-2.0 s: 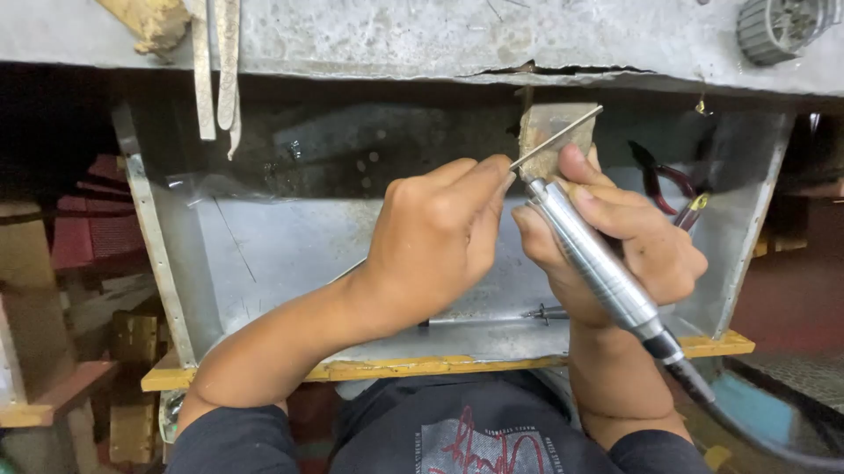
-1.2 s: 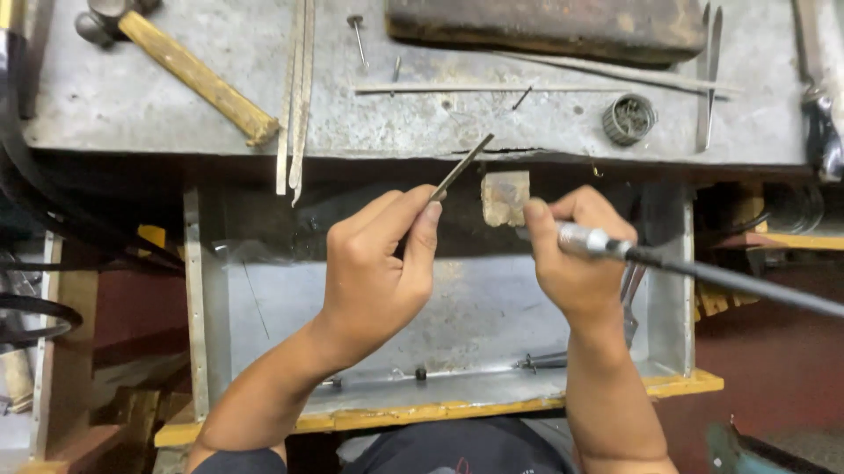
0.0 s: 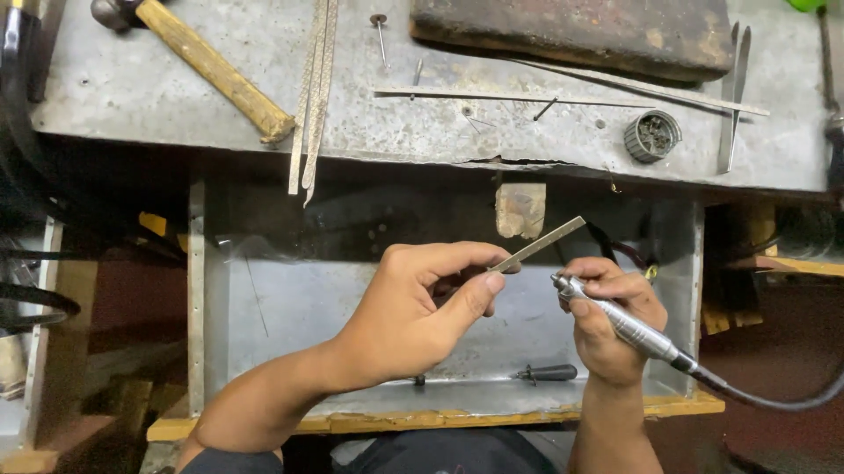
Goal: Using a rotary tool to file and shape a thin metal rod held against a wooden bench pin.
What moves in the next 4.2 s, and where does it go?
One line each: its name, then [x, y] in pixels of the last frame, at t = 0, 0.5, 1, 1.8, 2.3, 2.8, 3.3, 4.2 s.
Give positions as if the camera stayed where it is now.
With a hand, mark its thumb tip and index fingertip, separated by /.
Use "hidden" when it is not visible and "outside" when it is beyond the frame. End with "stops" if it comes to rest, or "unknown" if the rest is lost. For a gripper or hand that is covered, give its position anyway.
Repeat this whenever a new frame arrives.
thin flat metal rod: [512, 261] [512, 243] [510, 229] [507, 223] [506, 209] [498, 217] stops
silver rotary tool handpiece: [625, 323] [777, 254] [793, 142] [772, 137] [702, 276] [549, 291] [543, 290] [544, 287]
left hand: [501, 273]/[518, 266] [504, 253]/[495, 271] [500, 238]/[493, 253] [500, 233]/[494, 245] [492, 225]/[503, 217] [482, 232]/[494, 228] [482, 233]/[477, 250] [481, 232]/[483, 245]
right hand: [576, 297]/[592, 295] [697, 197]/[718, 204] [717, 97]/[731, 113] [696, 100]/[707, 120] [640, 256]/[685, 233] [496, 259]/[528, 248] stops

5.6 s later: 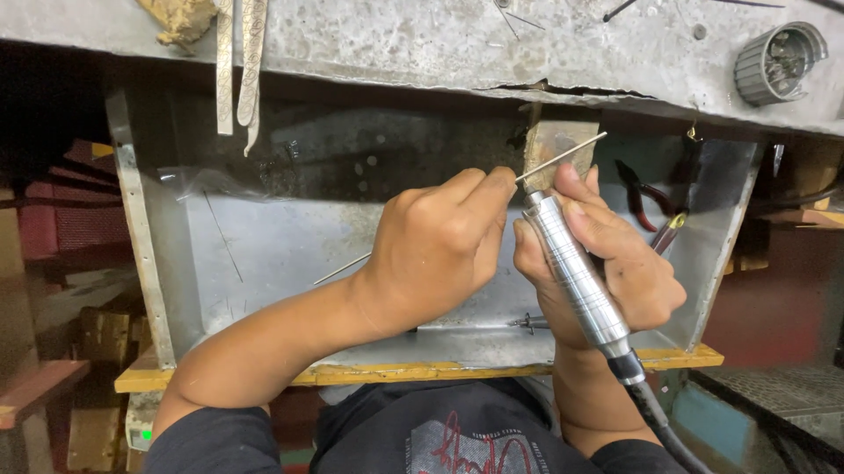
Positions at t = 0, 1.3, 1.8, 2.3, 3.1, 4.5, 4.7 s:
left hand: [480, 202]/[495, 200] [481, 204]/[498, 200] [487, 202]/[503, 198] [487, 202]/[500, 198] [483, 206]/[504, 190] [482, 205]/[501, 198] [507, 193]/[517, 182]

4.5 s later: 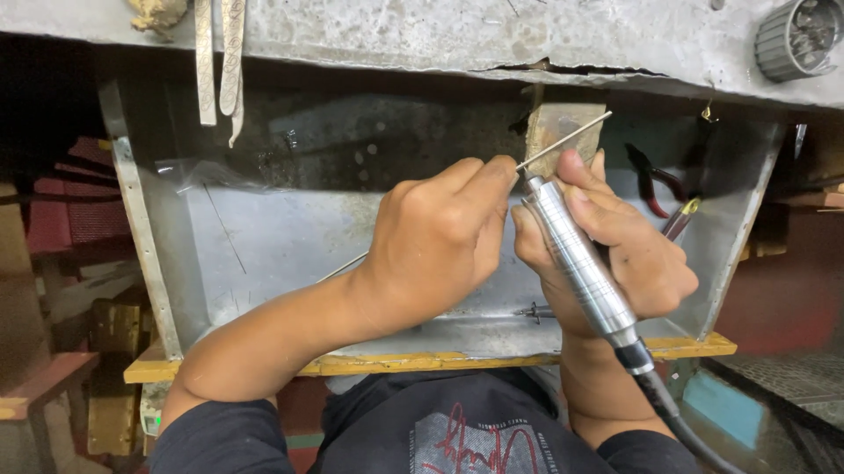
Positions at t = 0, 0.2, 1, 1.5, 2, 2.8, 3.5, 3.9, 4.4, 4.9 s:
left hand: [482, 196]/[501, 187] [507, 182]/[517, 171] [497, 182]/[486, 206] [486, 188]/[485, 207] [486, 188]/[486, 207] [493, 187]/[488, 204] [490, 188]/[486, 207] [488, 189]/[485, 208] [490, 186]/[486, 205] [485, 193]/[497, 197]

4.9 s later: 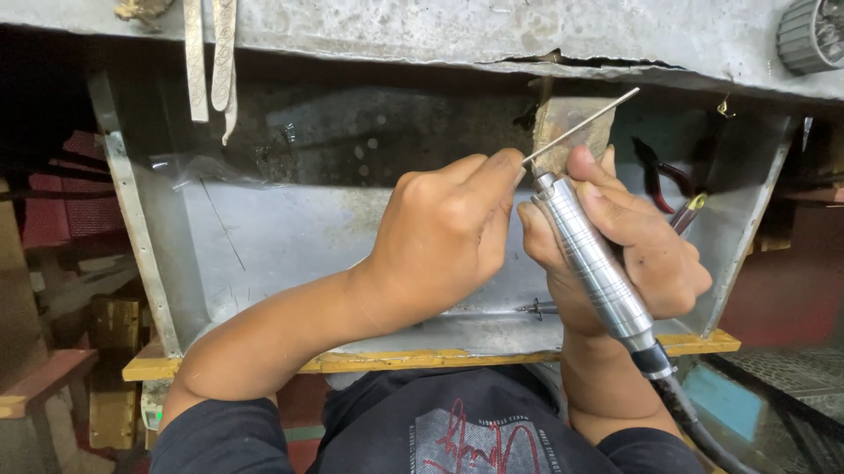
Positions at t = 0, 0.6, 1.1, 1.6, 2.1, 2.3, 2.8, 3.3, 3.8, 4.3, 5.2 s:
thin flat metal rod: [534, 154] [533, 154] [534, 154] [544, 147] [394, 273] [341, 331] [356, 367] [522, 212] [543, 140] stops
silver rotary tool handpiece: [593, 262] [594, 262] [592, 262] [685, 311] [690, 217] [702, 264] [696, 327] [673, 338] [628, 263] [611, 248] [607, 247]
left hand: [490, 190]/[502, 194] [494, 183]/[489, 203] [489, 191]/[499, 197] [506, 179]/[517, 181] [362, 299]/[374, 284] [316, 343]/[328, 330] [354, 366]/[347, 365] [488, 234]/[506, 220] [522, 155]/[537, 151] [508, 159]/[524, 160] [492, 170]/[519, 150]
right hand: [521, 202]/[590, 200] [518, 208]/[589, 205] [522, 201]/[587, 200] [621, 264]/[645, 246] [615, 166]/[631, 193] [642, 216]/[648, 229] [618, 298]/[644, 280] [598, 302]/[631, 278] [551, 218]/[603, 190] [542, 205]/[599, 190] [538, 203]/[592, 193]

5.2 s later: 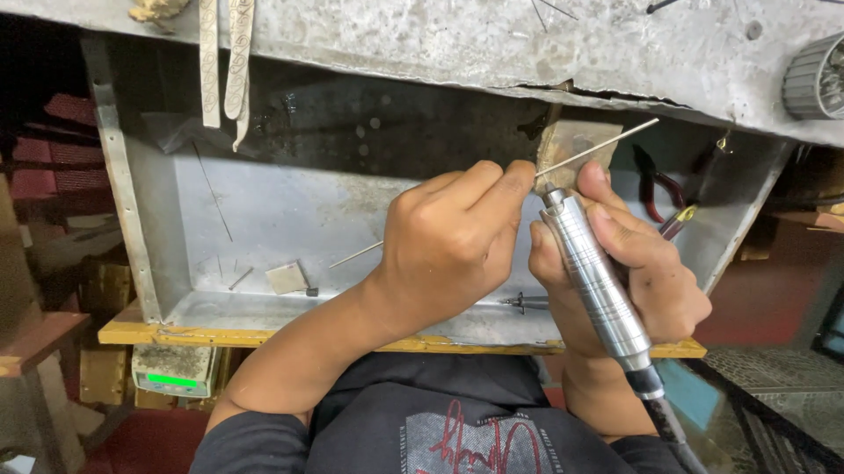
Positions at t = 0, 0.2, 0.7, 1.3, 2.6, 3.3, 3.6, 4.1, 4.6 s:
left hand: [497, 194]/[526, 178] [493, 193]/[528, 176] [497, 189]/[527, 183] [494, 195]/[526, 176] [493, 192]/[526, 180] [493, 195]/[528, 173] [517, 186]/[529, 197] [498, 192]/[527, 186] [492, 198]/[530, 174]
right hand: [538, 230]/[591, 226] [543, 224]/[594, 226] [535, 242]/[591, 226] [550, 213]/[594, 226] [537, 235]/[595, 230] [539, 216]/[592, 224] [552, 237]/[607, 232] [542, 233]/[597, 230] [543, 207]/[596, 227]

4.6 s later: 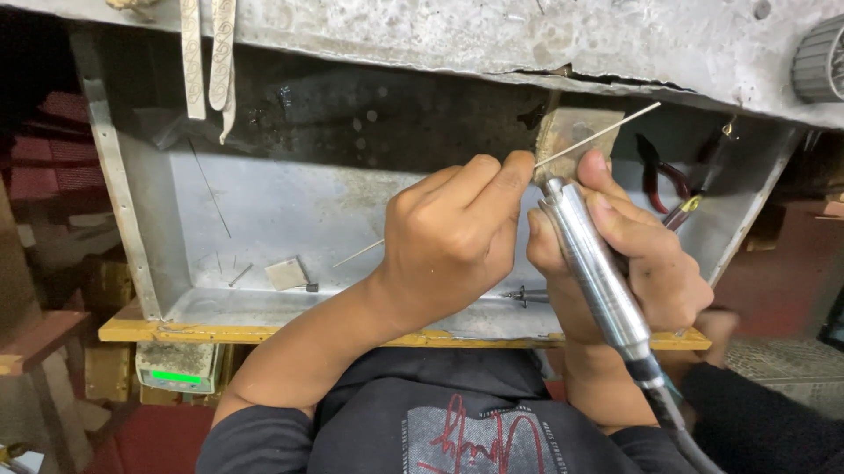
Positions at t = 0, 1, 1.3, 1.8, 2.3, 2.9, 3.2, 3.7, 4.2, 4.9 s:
left hand: [489, 189]/[528, 162] [487, 187]/[526, 164] [487, 188]/[526, 165] [486, 192]/[526, 175] [489, 191]/[527, 164] [514, 182]/[517, 204] [514, 177]/[528, 179] [500, 179]/[529, 172] [487, 185]/[524, 172] [496, 186]/[524, 185]
right hand: [542, 197]/[596, 217] [554, 194]/[599, 220] [554, 191]/[598, 217] [580, 174]/[605, 221] [552, 181]/[594, 216] [544, 217]/[599, 226] [539, 222]/[597, 222] [542, 215]/[599, 221] [559, 187]/[600, 221] [539, 215]/[599, 222]

